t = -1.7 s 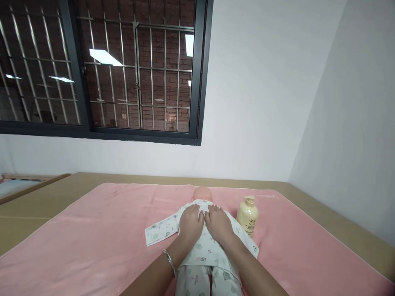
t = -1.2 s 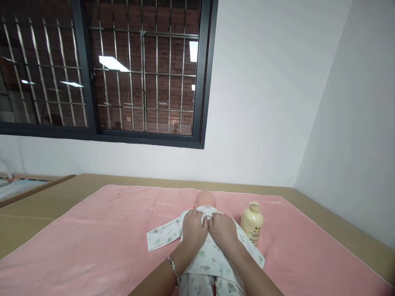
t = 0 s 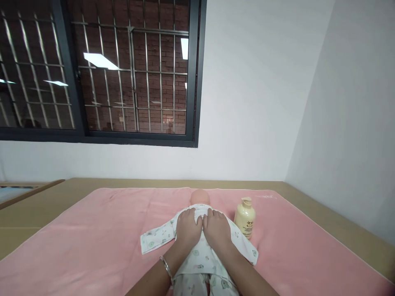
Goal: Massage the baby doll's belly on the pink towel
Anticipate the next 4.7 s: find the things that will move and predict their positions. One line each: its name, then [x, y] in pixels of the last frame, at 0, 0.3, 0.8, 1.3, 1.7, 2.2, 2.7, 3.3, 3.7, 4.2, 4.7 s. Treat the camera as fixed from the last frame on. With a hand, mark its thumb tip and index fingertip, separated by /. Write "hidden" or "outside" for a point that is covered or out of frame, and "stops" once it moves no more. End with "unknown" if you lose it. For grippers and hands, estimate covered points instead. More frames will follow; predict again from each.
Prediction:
right hand: [207, 214]/[208, 213] [206, 212]/[206, 209] [204, 213]/[204, 208] [203, 214]/[205, 207] [203, 215]/[206, 211] [204, 214]/[205, 213] [204, 213]/[207, 212] [204, 214]/[207, 210] [204, 214]/[206, 204] stops

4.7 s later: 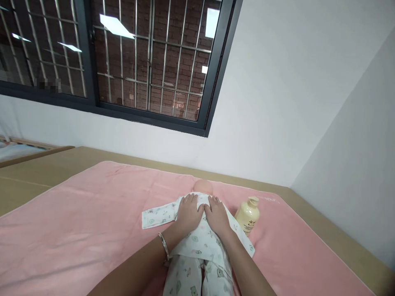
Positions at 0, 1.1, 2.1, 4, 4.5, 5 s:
baby doll in white patterned pajamas: [201, 238] [201, 242] [201, 242] [182, 224] stops
right hand: [208, 203]/[209, 197] [208, 204]/[208, 202] [203, 202]/[207, 192] [193, 236]/[207, 199] [169, 263]/[189, 208] [210, 239]/[220, 199]

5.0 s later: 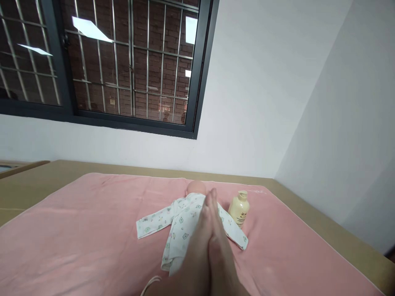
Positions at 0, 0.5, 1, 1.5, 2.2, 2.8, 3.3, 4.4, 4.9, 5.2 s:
left hand: [191, 205]/[201, 198] [191, 196]/[185, 186] [191, 200]/[194, 197] [192, 201]/[195, 198] [195, 202]/[195, 198] [195, 202]/[194, 197] [195, 203]/[193, 199] [193, 203]/[193, 201] [194, 203]/[195, 202] [195, 203]/[192, 198]
right hand: [205, 232]/[212, 195] [199, 199]/[198, 191] [200, 202]/[198, 201] [199, 202]/[198, 197] [201, 203]/[202, 195] [201, 203]/[202, 196] [200, 204]/[203, 197] [201, 205]/[204, 198] [202, 205]/[204, 199] [201, 203]/[205, 196]

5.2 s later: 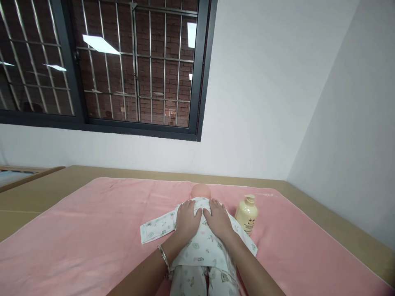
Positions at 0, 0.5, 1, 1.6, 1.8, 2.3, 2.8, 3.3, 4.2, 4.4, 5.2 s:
left hand: [198, 207]/[196, 201] [198, 208]/[196, 201] [191, 206]/[193, 198] [193, 206]/[195, 201] [193, 205]/[196, 201] [198, 208]/[198, 209] [197, 208]/[198, 209] [198, 208]/[198, 202] [197, 208]/[197, 203] [196, 208]/[199, 205] [196, 208]/[196, 203]
right hand: [205, 208]/[209, 200] [205, 208]/[211, 202] [199, 213]/[198, 202] [203, 210]/[208, 202] [203, 206]/[208, 198] [205, 207]/[208, 210] [205, 208]/[208, 209] [205, 207]/[207, 206] [204, 208]/[207, 202] stops

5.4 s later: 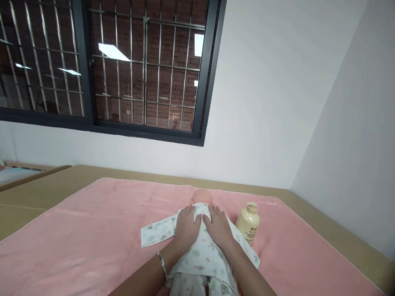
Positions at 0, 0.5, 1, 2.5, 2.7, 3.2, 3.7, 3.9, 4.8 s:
right hand: [205, 214]/[209, 205] [205, 214]/[208, 206] [205, 214]/[208, 206] [205, 215]/[208, 206] [206, 214]/[208, 206] [205, 214]/[208, 206] [207, 215]/[210, 216] [207, 213]/[209, 207] [206, 214]/[209, 210]

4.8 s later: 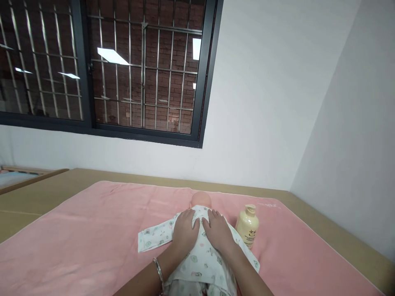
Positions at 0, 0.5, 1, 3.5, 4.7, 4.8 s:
left hand: [196, 219]/[196, 211] [216, 205]/[221, 201] [234, 204]/[246, 211] unknown
right hand: [205, 217]/[207, 213] [241, 200]/[244, 188] [245, 212]/[243, 216] [241, 237]/[224, 200] [207, 219]/[203, 214] [207, 218]/[206, 211]

